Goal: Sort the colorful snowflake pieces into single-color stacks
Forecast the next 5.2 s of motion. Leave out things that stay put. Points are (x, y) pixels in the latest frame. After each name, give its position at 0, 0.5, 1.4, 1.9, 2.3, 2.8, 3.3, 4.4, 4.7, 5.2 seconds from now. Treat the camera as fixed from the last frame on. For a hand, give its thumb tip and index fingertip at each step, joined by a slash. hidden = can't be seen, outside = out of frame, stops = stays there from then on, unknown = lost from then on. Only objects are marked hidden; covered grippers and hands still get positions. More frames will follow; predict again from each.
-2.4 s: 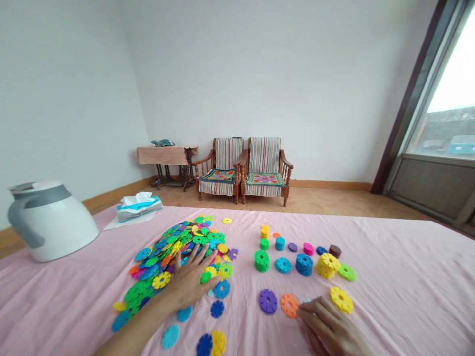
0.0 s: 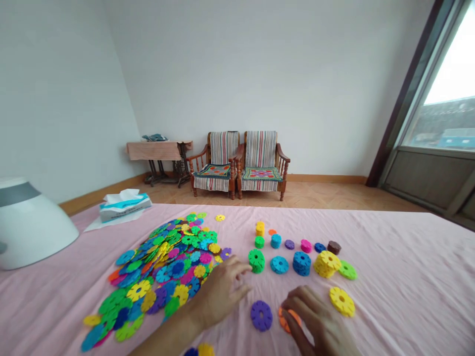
large purple snowflake disc: (261, 315) (261, 315) (261, 315) (261, 315) (261, 315) (261, 315) (261, 315) (260, 314) (259, 315) (274, 301)
green snowflake disc: hidden hidden hidden (207, 235) (208, 235) (209, 233) (238, 264) (242, 284) (242, 284) (250, 293)
left hand: (248, 286)/(253, 274) (215, 236)/(214, 230) (202, 231)/(201, 226) (210, 233)/(210, 227) (212, 231)/(212, 225) (214, 235)/(215, 230) (235, 275)/(247, 263) (240, 295)/(252, 283) (240, 295)/(252, 283) (248, 307)/(260, 290)

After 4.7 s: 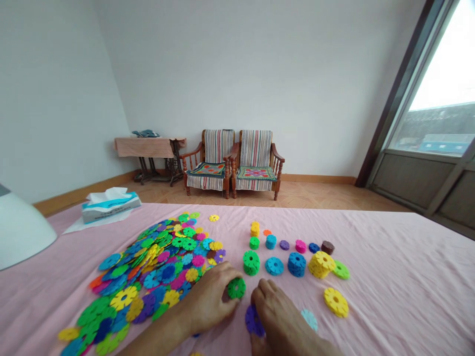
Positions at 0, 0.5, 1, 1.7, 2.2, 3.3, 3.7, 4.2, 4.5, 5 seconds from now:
large purple snowflake disc: (254, 319) (269, 304) (275, 299) (290, 292) (297, 252) (280, 230) stops
green snowflake disc: (236, 288) (244, 297) (253, 300) stops
left hand: (234, 299)/(247, 286) (242, 312)/(255, 294) (252, 319)/(262, 286) (254, 317)/(259, 280) (253, 306)/(255, 288) (237, 279)/(240, 283) (236, 279)/(241, 283) (217, 257)/(226, 256) (207, 251)/(217, 240) (207, 244)/(215, 231)
right hand: (261, 337)/(252, 311) (275, 319)/(264, 300) (280, 310)/(270, 296) (296, 301)/(287, 283) (296, 258)/(295, 250) (277, 232)/(277, 227) (279, 226)/(278, 221) (282, 293)/(281, 305) unknown

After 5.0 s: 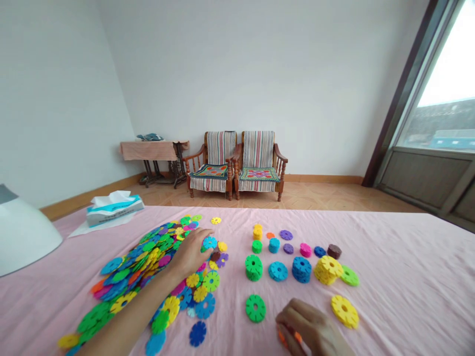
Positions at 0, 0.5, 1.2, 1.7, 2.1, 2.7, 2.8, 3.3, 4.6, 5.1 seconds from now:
light blue snowflake disc: (209, 243) (275, 263) (282, 271) (281, 273) (280, 273) (277, 269) stops
green snowflake disc: hidden hidden hidden hidden hidden hidden hidden (192, 249) (192, 246) (246, 295)
left hand: (209, 248)/(216, 234) (276, 275)/(282, 256) (283, 286)/(293, 269) (275, 278)/(291, 274) (277, 279)/(288, 276) (251, 270)/(264, 260) (231, 267)/(242, 261) (193, 255)/(198, 244) (196, 242)/(193, 239) (244, 312)/(248, 289)
right hand: (283, 323)/(280, 336) (301, 294)/(315, 319) (307, 287)/(322, 312) (306, 286)/(320, 311) (304, 288)/(319, 312) (291, 318)/(294, 333) (289, 321)/(292, 339) (292, 318)/(292, 333) (291, 320)/(294, 338) (291, 318)/(293, 336)

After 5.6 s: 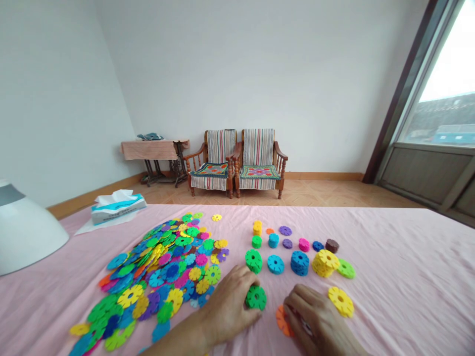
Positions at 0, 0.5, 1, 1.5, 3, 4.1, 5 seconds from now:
green snowflake disc: hidden hidden (187, 238) (184, 239) (257, 296) stops
left hand: (255, 315)/(259, 296) (226, 261)/(229, 257) (190, 238)/(188, 234) (188, 237)/(187, 231) (254, 317)/(276, 307) (195, 264)/(205, 265) (194, 267)/(201, 268)
right hand: (288, 307)/(291, 325) (287, 307)/(291, 325) (286, 308)/(289, 325) (286, 307)/(289, 324) (288, 308)/(286, 321) (277, 302)/(271, 307) (211, 292)/(212, 269)

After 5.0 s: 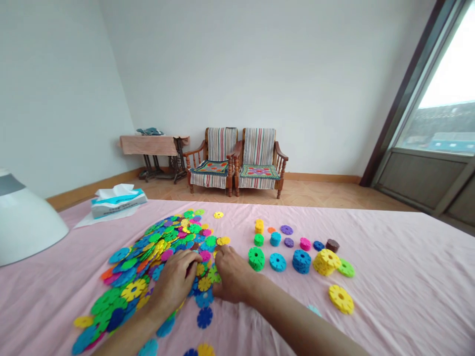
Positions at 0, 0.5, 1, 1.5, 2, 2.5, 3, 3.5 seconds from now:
lime green snowflake disc: (215, 273) (217, 272) (215, 274) (294, 245) (345, 262) (344, 264) (342, 263) (340, 262)
right hand: (214, 288)/(214, 265) (218, 288)/(218, 260) (213, 287)/(214, 265) (294, 252)/(293, 243) (348, 266)/(347, 261) (345, 268)/(341, 263) stops

